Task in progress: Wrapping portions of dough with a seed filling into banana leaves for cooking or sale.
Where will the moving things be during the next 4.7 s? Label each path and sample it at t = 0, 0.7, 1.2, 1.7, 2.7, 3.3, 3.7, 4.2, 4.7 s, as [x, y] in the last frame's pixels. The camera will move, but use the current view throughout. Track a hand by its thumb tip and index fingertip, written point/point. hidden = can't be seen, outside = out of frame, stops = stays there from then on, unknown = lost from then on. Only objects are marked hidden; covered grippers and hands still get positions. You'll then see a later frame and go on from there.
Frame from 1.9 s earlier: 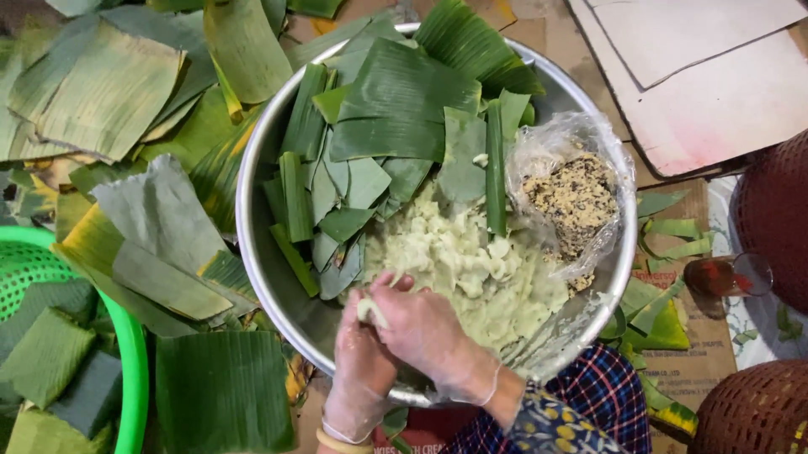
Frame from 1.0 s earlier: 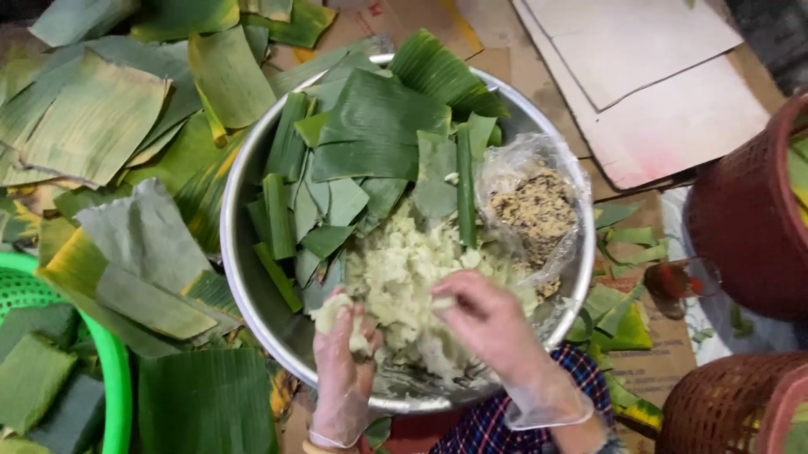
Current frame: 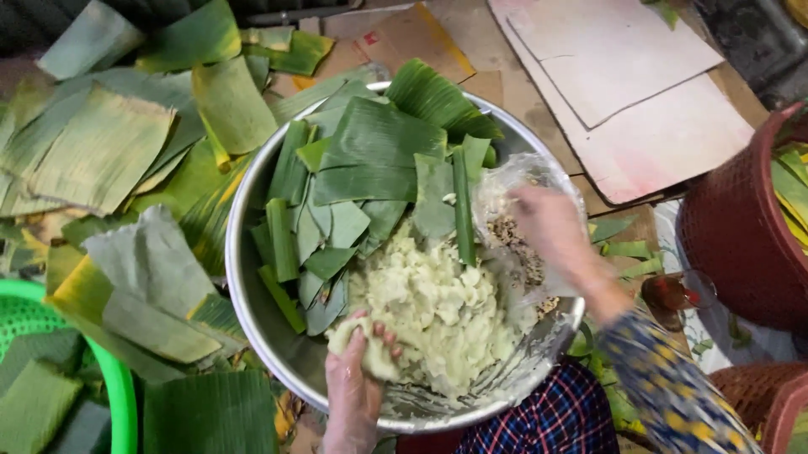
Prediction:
pale dough portion: [364, 346] [362, 328] [367, 342] [371, 344] [372, 347] [445, 363] [461, 378] [450, 388] [450, 387]
curled green banana leaf piece: [282, 240] [282, 240] [282, 240] [282, 240] [282, 240] [282, 240] [287, 233] [288, 230] [356, 329]
left hand: [362, 330]/[365, 307] [355, 324]/[372, 302] [363, 334]/[353, 303] [366, 350]/[363, 307] [359, 334]/[366, 311] [426, 379]/[432, 314] [275, 247]/[260, 223] [292, 247]/[279, 241] [351, 350]/[362, 339]
right hand: [515, 217]/[503, 207] [379, 335]/[370, 338] [420, 297]/[415, 285] [385, 361]/[387, 305] [382, 379]/[367, 357] [445, 377]/[444, 330] [463, 379]/[446, 355] [447, 381]/[422, 350] [433, 373]/[430, 366]

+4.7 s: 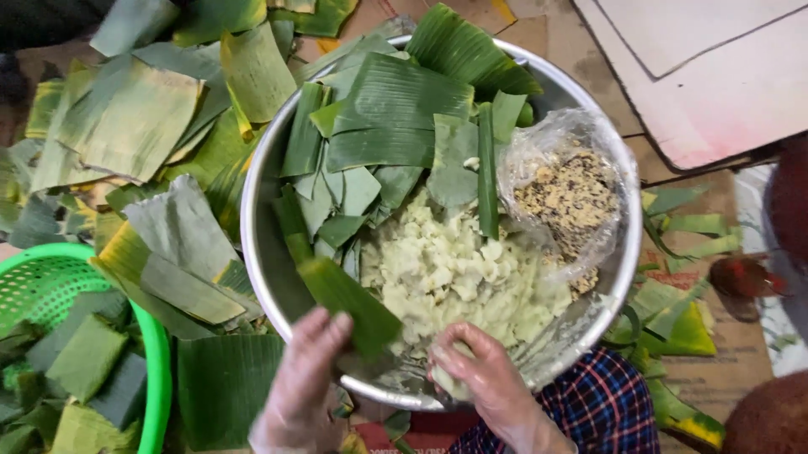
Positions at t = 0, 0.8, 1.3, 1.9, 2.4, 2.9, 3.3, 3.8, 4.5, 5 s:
pale dough portion: [454, 371] [456, 337] [423, 330] [386, 322] [389, 328] [391, 333] [375, 335] [372, 329] [384, 344] hidden
curled green banana leaf piece: [350, 306] [382, 351] [366, 319] [365, 326] [370, 341] [383, 332] [370, 334] [363, 334] [359, 320] [352, 319]
left hand: [349, 327]/[365, 316] [372, 360]/[391, 331] [354, 332]/[385, 319] [331, 321]/[377, 296] [358, 312]/[395, 287] [359, 314]/[381, 296] [361, 316]/[372, 300] [350, 322]/[365, 301] [376, 313]/[372, 301] [373, 320]/[370, 296]
right hand: [437, 355]/[436, 347] [432, 345]/[440, 349] [385, 340]/[376, 301] [395, 349]/[387, 301] [386, 327]/[377, 313] [430, 306]/[418, 275] [411, 333]/[396, 326] [416, 395]/[379, 350] [384, 364]/[406, 304] [375, 345]/[383, 318]

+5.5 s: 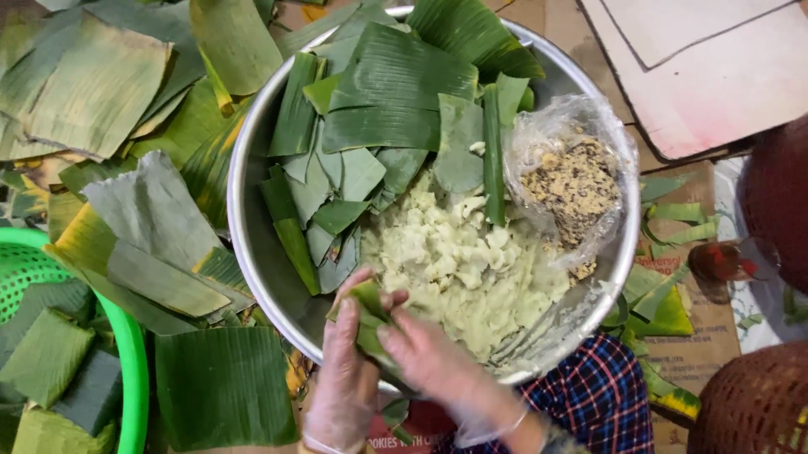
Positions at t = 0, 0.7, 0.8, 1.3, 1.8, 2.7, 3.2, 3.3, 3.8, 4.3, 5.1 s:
curled green banana leaf piece: [371, 325] [370, 346] [364, 350] hidden hidden hidden hidden hidden hidden hidden hidden
curled green banana leaf piece: [294, 247] [294, 247] [294, 247] [294, 247] [294, 247] [380, 341] [394, 330] [399, 334] [397, 313] [396, 293] [405, 318]
left hand: [364, 308]/[372, 281] [342, 310]/[364, 330] [325, 315]/[356, 337] outside/[111, 434] [301, 262]/[269, 219] [375, 327]/[360, 274] [385, 328]/[390, 307] [392, 332]/[396, 316] [428, 330]/[455, 327] [386, 325]/[375, 313] [390, 319]/[389, 310]
right hand: [381, 326]/[374, 323] [368, 355]/[377, 322] [366, 356]/[376, 333] [488, 356]/[479, 336] [514, 357]/[502, 338] [404, 316]/[392, 310] [411, 319]/[396, 276] [404, 322]/[390, 286] [384, 314]/[378, 307] [405, 294]/[402, 289] [426, 319]/[418, 301]

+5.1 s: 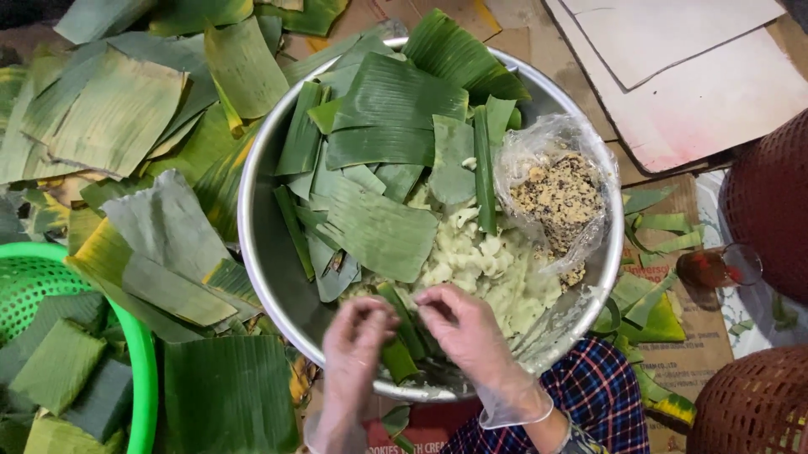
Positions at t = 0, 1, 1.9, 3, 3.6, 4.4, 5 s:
curled green banana leaf piece: [401, 320] [404, 319] [407, 295] [328, 309] stops
pale dough portion: hidden hidden hidden [441, 369] [404, 324] [382, 314] [377, 322]
left hand: [387, 321]/[386, 313] [387, 327]/[402, 307] [387, 319]/[381, 291] [390, 311]/[397, 288] [388, 295]/[409, 288] [375, 308]/[378, 278] [377, 318]/[374, 280]
right hand: [421, 321]/[414, 304] [453, 302]/[451, 286] [446, 289]/[441, 279] [439, 362]/[457, 366] [400, 319]/[396, 311] [426, 352]/[420, 352] [426, 381]/[430, 392]

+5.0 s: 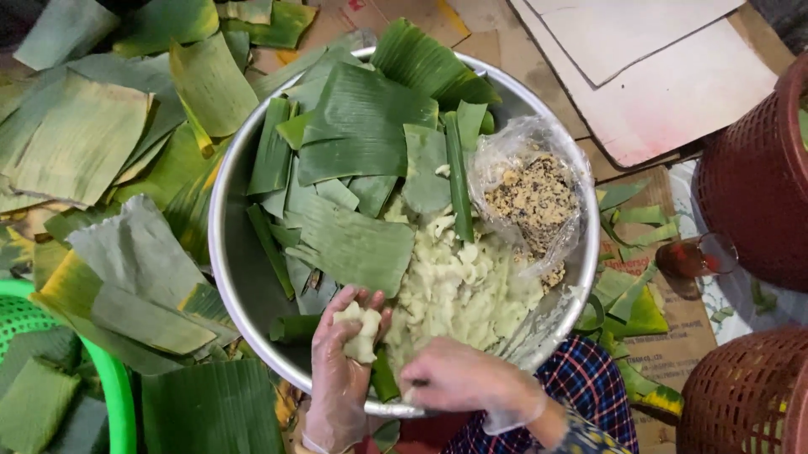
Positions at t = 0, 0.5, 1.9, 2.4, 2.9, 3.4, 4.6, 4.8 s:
curled green banana leaf piece: [297, 328] [297, 328] [297, 328] [297, 328] [297, 328] [297, 328] [297, 328] [330, 313]
pale dough portion: [359, 330] [376, 330] [374, 326] [386, 315] [374, 321] [369, 324] [458, 343] [460, 362]
left hand: [358, 327]/[354, 287] [350, 303]/[389, 293] [383, 311]/[382, 295] [391, 316]/[394, 283] [375, 313]/[379, 283] [348, 316]/[371, 289] [384, 331]/[384, 269] [317, 323]/[309, 308]
right hand: [411, 388]/[416, 399] [370, 328]/[371, 319] [533, 212]/[531, 206] [446, 283]/[435, 273] [392, 317]/[385, 305] [377, 340]/[368, 313] [443, 344]/[436, 316] [450, 349]/[444, 352]

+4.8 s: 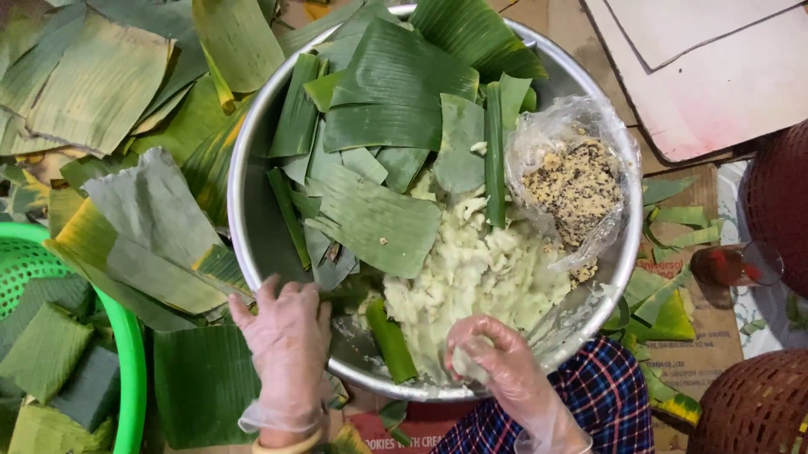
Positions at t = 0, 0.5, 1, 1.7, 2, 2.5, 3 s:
curled green banana leaf piece: [338, 300] [411, 303] [412, 347] [392, 325] [380, 328] [381, 326] [388, 321]
pale dough portion: [471, 359] [457, 335] [450, 339] [434, 319] [382, 325] [380, 322] hidden
left hand: [325, 309]/[317, 294] [384, 327]/[390, 291] [415, 350]/[395, 335] [384, 322]/[395, 290] [350, 302]/[360, 266] [350, 297]/[376, 289] [373, 302]/[380, 300]
right hand: [462, 346]/[455, 348] [431, 332]/[446, 275] [425, 348]/[417, 338] [430, 317]/[419, 278] [394, 329]/[388, 274] [443, 364]/[383, 303] [389, 352]/[393, 311]

